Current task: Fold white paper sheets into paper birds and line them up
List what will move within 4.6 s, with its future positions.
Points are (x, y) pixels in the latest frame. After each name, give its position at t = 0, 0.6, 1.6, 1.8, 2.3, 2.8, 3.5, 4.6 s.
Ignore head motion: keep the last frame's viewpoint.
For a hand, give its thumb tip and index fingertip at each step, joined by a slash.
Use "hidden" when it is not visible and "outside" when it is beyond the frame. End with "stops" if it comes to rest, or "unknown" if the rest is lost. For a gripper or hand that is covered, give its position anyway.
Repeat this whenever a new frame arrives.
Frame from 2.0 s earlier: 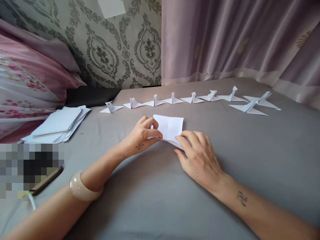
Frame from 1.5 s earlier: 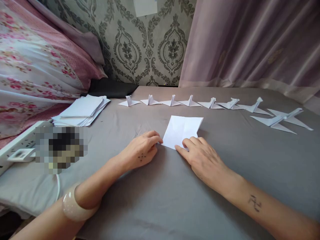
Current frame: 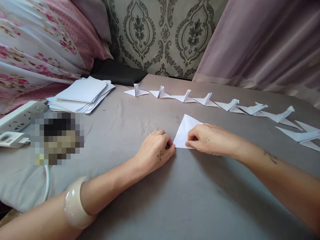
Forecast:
partly folded white paper sheet: (188, 132) (187, 132) (195, 134) (197, 135) (194, 132) (194, 132) (194, 132) (191, 131)
left hand: (173, 146)/(169, 150) (168, 139)/(175, 140) (195, 165)/(193, 152) (195, 165)/(194, 152) (194, 164)/(192, 152) (190, 168)/(191, 151) (177, 152)/(179, 143) (178, 145)/(175, 148)
right hand: (190, 143)/(197, 148) (189, 144)/(196, 148) (204, 140)/(193, 141) (217, 135)/(203, 135) (207, 153)/(195, 145) (209, 160)/(194, 152) (210, 161)/(194, 156) (204, 165)/(191, 155)

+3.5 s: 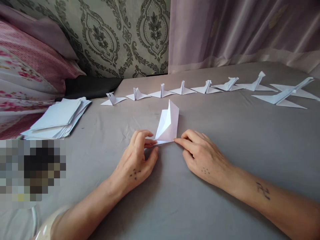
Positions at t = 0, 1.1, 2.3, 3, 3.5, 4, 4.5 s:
partly folded white paper sheet: (167, 124) (166, 124) (164, 125) (163, 125) (161, 125) (163, 124) (165, 125)
left hand: (155, 148)/(155, 139) (156, 142)/(156, 145) (154, 141)/(154, 146) (155, 143)/(154, 148) (144, 139)/(147, 142) (154, 147)/(163, 145) (159, 143)/(161, 143)
right hand: (190, 148)/(175, 147) (183, 153)/(171, 147) (177, 152)/(169, 139) (171, 159)/(165, 142) (156, 163)/(154, 144) (170, 155)/(167, 144) (191, 145)/(181, 140)

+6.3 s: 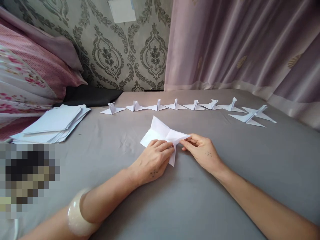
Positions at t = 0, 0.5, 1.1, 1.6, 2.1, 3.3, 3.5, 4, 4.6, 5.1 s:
left hand: (170, 155)/(176, 154) (180, 165)/(178, 152) (164, 150)/(170, 149) (173, 155)/(169, 159) (175, 150)/(171, 156) (171, 152)/(171, 157) (174, 150)/(171, 156) (165, 148)/(161, 152) (165, 145)/(157, 147) (164, 145)/(156, 148)
right hand: (181, 141)/(179, 140) (184, 154)/(177, 151) (187, 150)/(182, 153) (192, 154)/(185, 155) (190, 152)/(186, 155) (195, 155)/(185, 156) (195, 158)/(187, 162) (183, 160)/(182, 159) (177, 163)/(177, 151) (174, 163)/(175, 151)

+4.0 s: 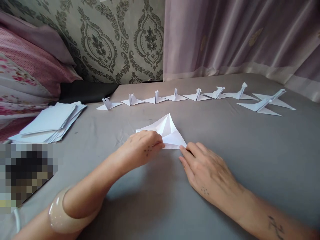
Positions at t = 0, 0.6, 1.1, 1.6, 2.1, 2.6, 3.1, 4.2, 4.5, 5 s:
partly folded white paper sheet: (165, 133) (165, 133) (165, 134) (165, 134) (166, 134) (157, 133) (154, 133) (147, 132) stops
left hand: (162, 145)/(159, 149) (162, 142)/(154, 144) (161, 142)/(153, 145) (162, 140)/(154, 143) (161, 143)/(155, 144) (147, 148)/(153, 148) (124, 155)/(131, 154) (134, 152)/(138, 155) (135, 151)/(137, 155) (133, 151)/(135, 153)
right hand: (182, 158)/(182, 156) (176, 162)/(176, 148) (172, 161)/(174, 148) (165, 162)/(167, 144) (172, 161)/(176, 157) (172, 154)/(170, 152) (161, 151)/(155, 152) (150, 144)/(161, 147) (152, 143)/(158, 145) (152, 144)/(159, 144)

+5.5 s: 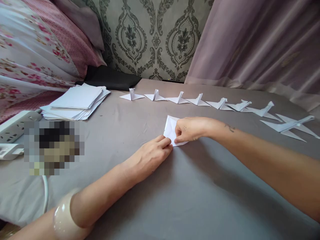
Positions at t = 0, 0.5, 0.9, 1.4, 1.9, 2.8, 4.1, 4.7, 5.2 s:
partly folded white paper sheet: (176, 131) (178, 131) (179, 131) (180, 132) (183, 131) (180, 129) (177, 131) stops
left hand: (165, 153)/(171, 154) (177, 156)/(176, 151) (178, 155)/(179, 149) (178, 155)/(182, 146) (178, 156)/(183, 145) (175, 157)/(182, 144) (169, 150)/(164, 145) (170, 142)/(167, 148) (169, 142)/(166, 149)
right hand: (179, 142)/(184, 142) (187, 141)/(190, 141) (187, 137)/(191, 138) (186, 138)/(175, 135) (208, 147)/(197, 143) (198, 151)/(184, 147) (196, 152)/(185, 152) (195, 154)/(181, 150) (192, 158)/(180, 150)

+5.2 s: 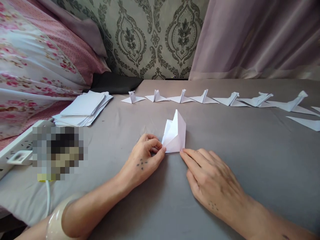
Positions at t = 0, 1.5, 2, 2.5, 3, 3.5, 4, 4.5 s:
partly folded white paper sheet: (174, 134) (172, 135) (173, 135) (173, 135) (171, 134) (170, 135) (180, 135) (183, 135)
left hand: (166, 148)/(163, 155) (174, 168)/(167, 162) (178, 171)/(178, 153) (178, 169)/(170, 158) (153, 138)/(149, 149) (153, 143)/(161, 144) (165, 159)/(184, 159) (164, 150)/(176, 146)
right hand: (192, 167)/(180, 156) (179, 168)/(173, 152) (186, 167)/(181, 153) (186, 166)/(183, 152) (179, 168)/(174, 151) (173, 173)/(165, 158) (186, 151)/(200, 131) (199, 137)/(195, 136)

